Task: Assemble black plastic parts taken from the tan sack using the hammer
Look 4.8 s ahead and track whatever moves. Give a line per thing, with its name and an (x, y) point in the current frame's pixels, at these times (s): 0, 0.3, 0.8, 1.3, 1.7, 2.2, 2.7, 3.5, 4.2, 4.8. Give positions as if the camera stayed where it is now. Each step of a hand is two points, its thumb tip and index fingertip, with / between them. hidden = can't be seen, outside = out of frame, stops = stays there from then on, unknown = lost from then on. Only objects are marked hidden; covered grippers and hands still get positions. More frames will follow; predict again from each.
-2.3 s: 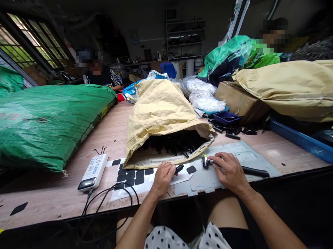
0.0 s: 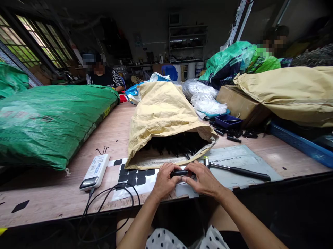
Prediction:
hammer with black handle: (236, 170) (236, 170) (236, 170) (236, 170) (236, 170) (237, 170) (238, 174) (218, 181) (233, 167) (233, 167)
black plastic part: (181, 173) (181, 174) (187, 186) hidden hidden hidden hidden hidden hidden hidden
left hand: (179, 176)/(182, 172) (180, 175)/(182, 173) (172, 184)/(179, 171) (172, 180)/(179, 173) (161, 149)/(160, 148) (156, 154)/(151, 156) (183, 175)/(182, 172) (182, 175)/(182, 173) (179, 167)/(179, 176) (184, 173)/(184, 172)
right hand: (184, 178)/(186, 176) (183, 175)/(185, 175) (192, 189)/(195, 188) (191, 225)/(188, 218) (217, 168)/(215, 163) (217, 168)/(216, 163) (216, 167)/(215, 167) (200, 174)/(191, 164) (218, 166)/(211, 163) (187, 171)/(187, 170)

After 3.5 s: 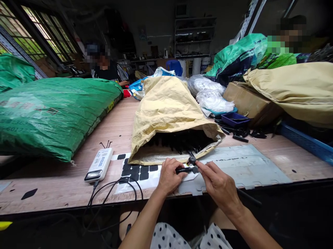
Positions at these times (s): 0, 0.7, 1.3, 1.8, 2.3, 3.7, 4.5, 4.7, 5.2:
hammer with black handle: (223, 181) (238, 167) stops
left hand: (185, 173)/(185, 170) (182, 164)/(182, 173) (187, 171)/(188, 169) (183, 171)/(186, 173) (182, 170)/(185, 168) (193, 221)/(193, 210) (165, 144)/(162, 144) (163, 153)/(161, 152) (184, 171)/(184, 167)
right hand: (204, 172)/(195, 162) (223, 165)/(216, 161) (190, 168)/(191, 168) (190, 170)/(190, 174) (188, 171)/(191, 172) (216, 155)/(218, 160) stops

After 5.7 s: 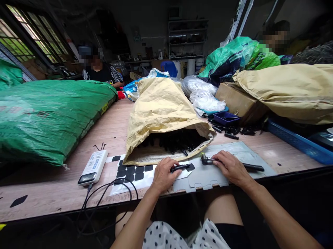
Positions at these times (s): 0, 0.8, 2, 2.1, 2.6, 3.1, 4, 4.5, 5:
hammer with black handle: (233, 165) (213, 174) (243, 171) stops
black plastic part: (180, 167) (180, 167) (174, 161) (174, 162) (173, 166) (174, 166) (182, 171) (184, 172) (185, 175)
left hand: (180, 170)/(180, 166) (180, 171)/(179, 167) (177, 162)/(174, 157) (178, 164)/(174, 159) (177, 169)/(175, 165) (177, 169)/(174, 163) (184, 172)/(185, 168) (185, 175)/(188, 172) (186, 177)/(188, 173)
right hand: (216, 161)/(213, 160) (195, 167)/(186, 160) (178, 168)/(179, 170) (179, 168)/(180, 172) (176, 174)/(181, 177) (176, 175)/(183, 176) (187, 174)/(188, 170) (187, 174)/(189, 176) (188, 182)/(191, 178)

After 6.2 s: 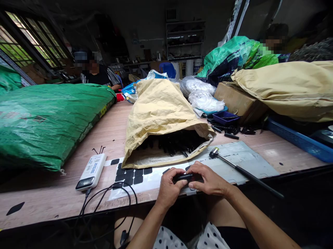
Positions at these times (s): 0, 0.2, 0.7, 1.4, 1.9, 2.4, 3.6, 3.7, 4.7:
black plastic part: hidden hidden hidden hidden hidden hidden (156, 146) (163, 151) (176, 170)
left hand: (185, 181)/(186, 174) (184, 182)/(185, 172) (186, 180)/(186, 174) (185, 178)/(187, 175) (196, 225)/(202, 218) unknown
right hand: (189, 186)/(188, 180) (191, 185)/(187, 177) (186, 179)/(192, 182) (197, 156)/(193, 155) (196, 157)/(194, 157) (197, 157)/(194, 156) (196, 157)/(194, 156) (197, 157)/(194, 156) (214, 153)/(213, 149)

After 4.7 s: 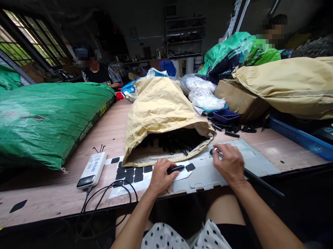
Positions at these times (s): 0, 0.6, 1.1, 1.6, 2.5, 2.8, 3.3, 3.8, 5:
hammer with black handle: (245, 172) (229, 179) (206, 187) (225, 181) (244, 172) stops
left hand: (177, 172)/(177, 167) (177, 171)/(177, 167) (177, 172)/(177, 170) (176, 171)/(177, 168) (174, 167)/(175, 169) (174, 168)/(175, 169) (172, 165)/(171, 176) (175, 167)/(177, 167) (173, 165)/(176, 169)
right hand: (214, 152)/(212, 147) (213, 166)/(208, 163) (192, 176)/(182, 166) (209, 168)/(204, 160) (181, 170)/(184, 172) (180, 169)/(183, 173) (179, 172)/(182, 172) (180, 169)/(183, 170) (200, 157)/(199, 158)

